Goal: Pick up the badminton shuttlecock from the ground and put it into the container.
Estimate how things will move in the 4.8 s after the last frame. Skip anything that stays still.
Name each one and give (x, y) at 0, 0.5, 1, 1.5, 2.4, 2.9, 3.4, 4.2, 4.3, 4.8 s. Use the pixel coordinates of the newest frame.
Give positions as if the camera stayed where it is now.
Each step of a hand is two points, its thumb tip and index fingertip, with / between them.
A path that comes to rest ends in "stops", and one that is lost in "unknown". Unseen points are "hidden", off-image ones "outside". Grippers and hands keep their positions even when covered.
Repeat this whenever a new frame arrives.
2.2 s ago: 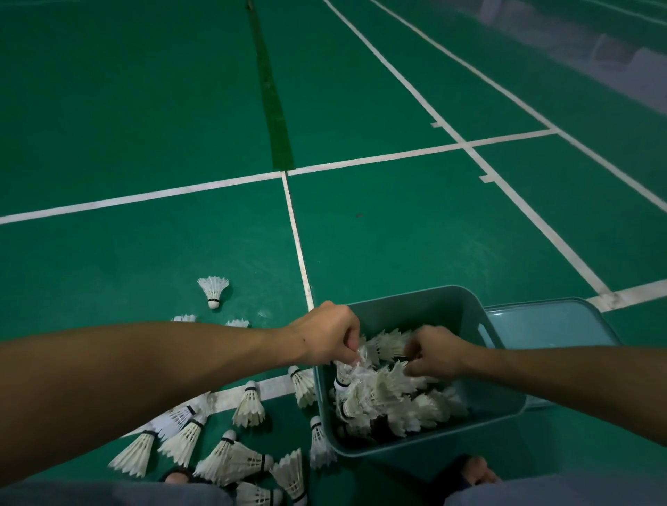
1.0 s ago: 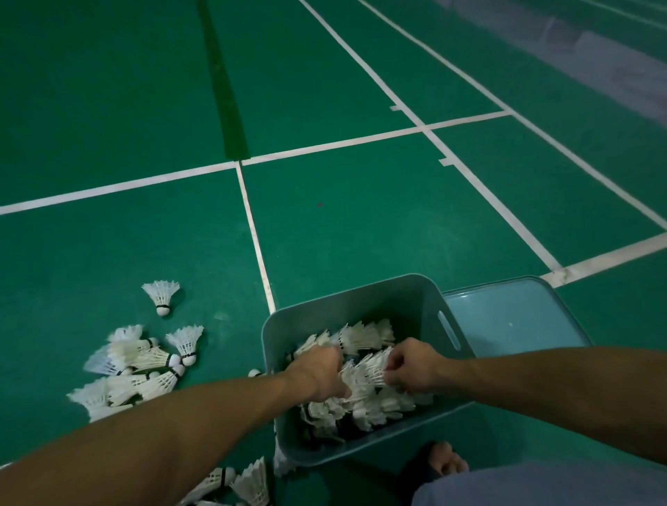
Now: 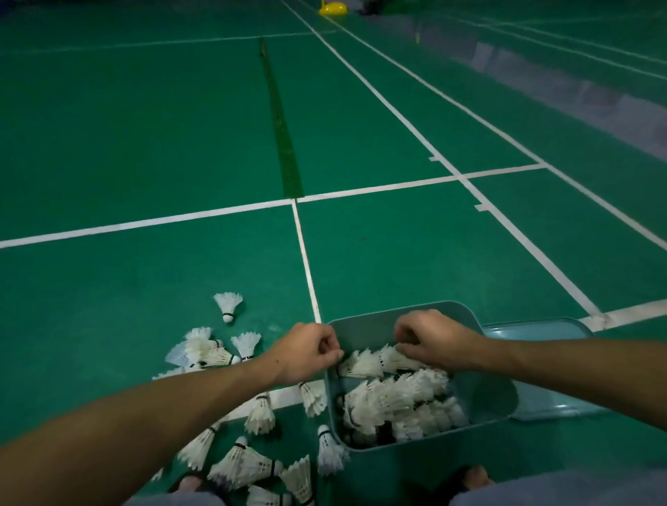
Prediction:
white feather shuttlecock: (261, 415) (261, 415) (261, 415) (261, 415) (279, 403) (263, 342) (309, 300) (377, 363) stops
white feather shuttlecock: (229, 463) (229, 463) (229, 463) (237, 454) (230, 398) (226, 362) (259, 319) (337, 367) (335, 370) (331, 369)
white feather shuttlecock: (257, 467) (257, 467) (257, 467) (261, 458) (275, 452) (252, 393) (348, 321) (438, 375) (434, 378) (434, 382)
left hand: (341, 352)/(334, 355) (228, 433)/(232, 405) (242, 460)/(230, 443) (249, 450)/(241, 435) (278, 398)/(271, 387) (252, 336)/(251, 330) (298, 290)/(298, 288) (370, 349)/(368, 348) (370, 351)/(367, 350) (365, 348)/(361, 349)
right hand: (397, 345)/(398, 342) (266, 391)/(270, 393) (254, 481)/(242, 456) (257, 468)/(260, 438) (269, 454)/(284, 420) (246, 401)/(258, 393) (348, 325)/(356, 317) (446, 373)/(453, 373) (442, 378)/(449, 379) (441, 392)/(450, 394)

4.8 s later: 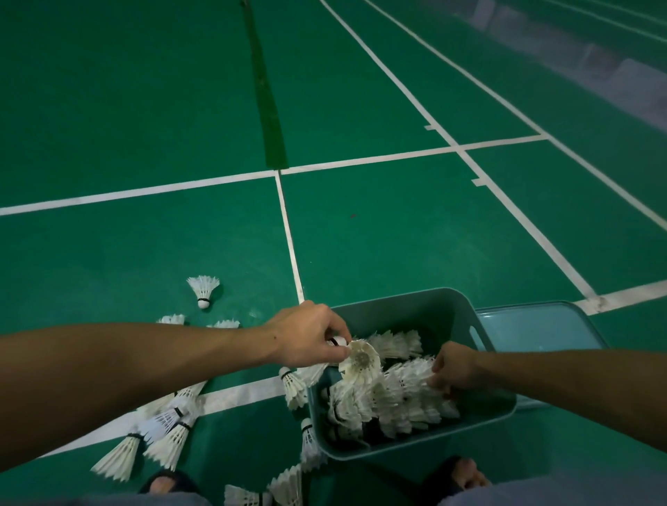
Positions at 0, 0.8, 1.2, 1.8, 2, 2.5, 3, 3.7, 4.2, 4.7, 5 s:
white feather shuttlecock: (360, 361) (367, 326) (443, 347) (440, 377) (441, 379) hidden hidden hidden hidden hidden hidden
white feather shuttlecock: (313, 371) (318, 349) (331, 343) (350, 344) (355, 346) (358, 340) (354, 350) (333, 366) hidden hidden hidden
left hand: (352, 346)/(348, 345) (346, 319)/(335, 327) (352, 323)/(336, 313) (342, 343)/(338, 332) (349, 340)/(343, 335) (353, 330)/(339, 334) (345, 341)/(342, 339) (285, 330)/(289, 336) (211, 348)/(209, 355) (133, 440)/(147, 396) (134, 461)/(161, 403)
right hand: (434, 386)/(444, 388) (376, 336)/(384, 328) (448, 325)/(453, 324) (444, 375)/(455, 380) (449, 382)/(457, 388) (425, 353)/(432, 358) (361, 349)/(375, 353) (335, 382)/(346, 384) (277, 346)/(273, 344) (187, 428)/(170, 421) (197, 419)/(170, 399)

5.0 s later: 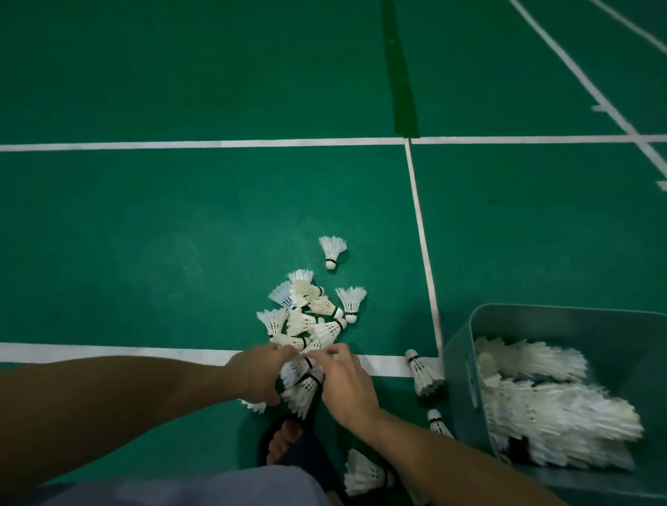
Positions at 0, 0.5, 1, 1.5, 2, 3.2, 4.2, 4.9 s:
bluish-white shuttlecock: (295, 370) (302, 370) (323, 337) (463, 323) (556, 325) (533, 313) (524, 371) (542, 378)
white feather shuttlecock: (302, 394) (316, 376) (356, 407) stops
white feather shuttlecock: (326, 333) (332, 331) (360, 316) (502, 301) (522, 361) hidden hidden hidden
cream feather shuttlecock: (289, 343) (303, 349) (306, 302) hidden hidden (474, 309) (505, 336) (516, 329)
left hand: (274, 399)/(295, 352) (307, 356)/(305, 353) (321, 319)/(314, 321) (459, 288)/(440, 297) (535, 293)/(521, 297) (496, 283)/(481, 286) (513, 329)/(511, 314) (530, 319)/(529, 317)
right hand: (334, 378)/(310, 352) (354, 348)/(341, 332) (372, 327)/(373, 332) (534, 298)/(537, 303) (541, 364)/(546, 369) (510, 341)/(518, 316) (521, 362)/(522, 365) (538, 341)/(531, 312)

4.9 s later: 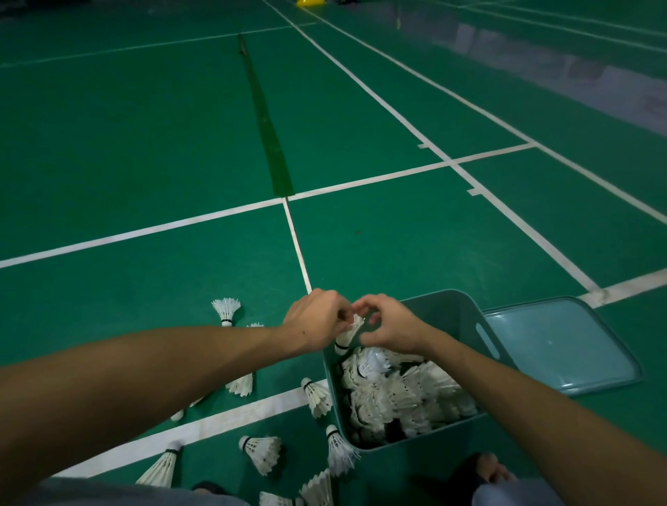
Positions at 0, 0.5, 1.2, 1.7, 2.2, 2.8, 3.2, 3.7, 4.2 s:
bluish-white shuttlecock: (372, 363) (372, 363) (385, 366) hidden hidden hidden hidden hidden hidden
cream feather shuttlecock: (348, 333) (398, 343) (391, 356) (384, 365) (384, 365) (384, 365) (384, 365) hidden hidden
white feather shuttlecock: (317, 489) (317, 489) (317, 489) (317, 489) (317, 489) outside (304, 501) (275, 403) (430, 338)
white feather shuttlecock: (277, 501) (277, 501) (277, 501) (277, 501) (277, 501) outside (273, 494) (253, 378) (347, 350)
left hand: (349, 323)/(349, 321) (378, 355)/(355, 357) (380, 351)/(374, 358) (330, 346)/(315, 359) outside/(281, 456) outside/(268, 487) outside/(262, 482) (256, 393)/(246, 370) (343, 361)/(334, 337)
right hand: (358, 337)/(352, 317) (403, 340)/(417, 342) (393, 367)/(401, 370) (343, 311)/(346, 312) (277, 452)/(287, 460) (323, 492)/(319, 489) (308, 487)/(309, 490) (272, 387)/(277, 388) (431, 325)/(438, 329)

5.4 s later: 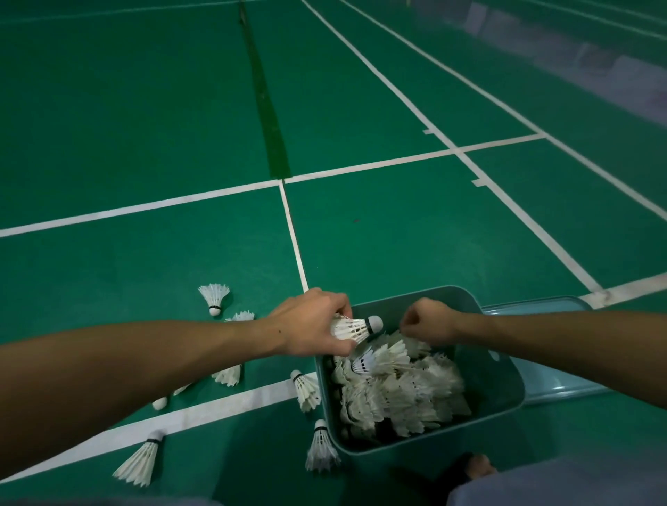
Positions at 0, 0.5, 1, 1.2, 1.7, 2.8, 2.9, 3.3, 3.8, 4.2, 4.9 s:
white feather shuttlecock: hidden hidden (348, 338) (353, 331) (358, 342) (417, 316) (438, 313) (439, 339) (429, 346) hidden hidden
white feather shuttlecock: (356, 329) (375, 349) (423, 338) (419, 335) (421, 340) hidden hidden hidden hidden hidden hidden
left hand: (356, 344)/(348, 320) (378, 371)/(367, 329) (348, 358)/(357, 321) (352, 356)/(362, 311) (366, 361)/(357, 318) (372, 336)/(367, 319) (371, 352)/(365, 337) (382, 369)/(367, 355) (376, 351)/(365, 353) (265, 307)/(262, 316) (139, 392)/(144, 368)
right hand: (402, 332)/(406, 335) (374, 348)/(369, 339) (427, 338)/(412, 321) (433, 336)/(435, 332) (425, 338)/(430, 339) (409, 315)/(419, 315) (432, 305)/(442, 312) (438, 340)/(445, 345) (431, 344)/(436, 349) (376, 318)/(380, 312) (222, 390)/(215, 386)

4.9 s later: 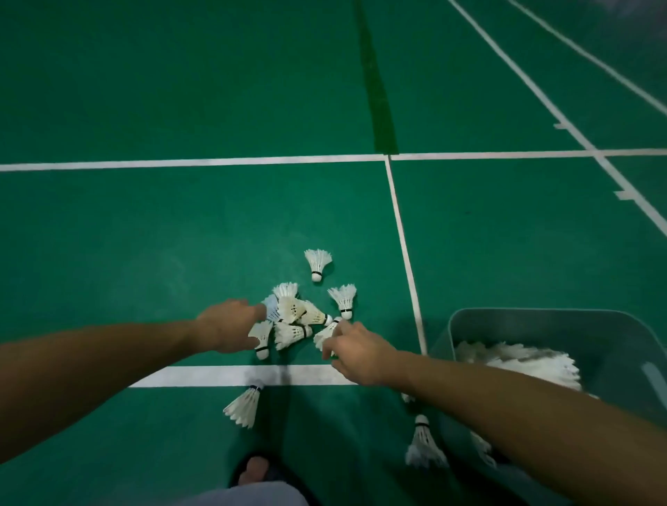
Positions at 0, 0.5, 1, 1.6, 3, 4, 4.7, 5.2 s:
white feather shuttlecock: (327, 337) (328, 334) (359, 316) (607, 334) (578, 365) hidden (620, 386) (620, 386)
white feather shuttlecock: (261, 338) (276, 352) (299, 341) (495, 363) (479, 369) (469, 349) (486, 351) (498, 374)
white feather shuttlecock: (292, 334) (292, 334) (323, 331) (539, 356) (514, 366) (516, 356) (497, 420) (495, 428)
left hand: (258, 341)/(261, 318) (287, 337)/(290, 320) (318, 316)/(315, 313) (532, 329)/(525, 323) (521, 344)/(513, 339) (503, 326)/(498, 309) (506, 340)/(503, 320) (514, 360)/(506, 350)
right hand: (337, 360)/(328, 354) (355, 339)/(336, 329) (371, 314)/(379, 321) (616, 329)/(651, 339) (598, 366)/(597, 374) (505, 376)/(504, 344) (504, 441)/(509, 432) (498, 449)/(503, 444)

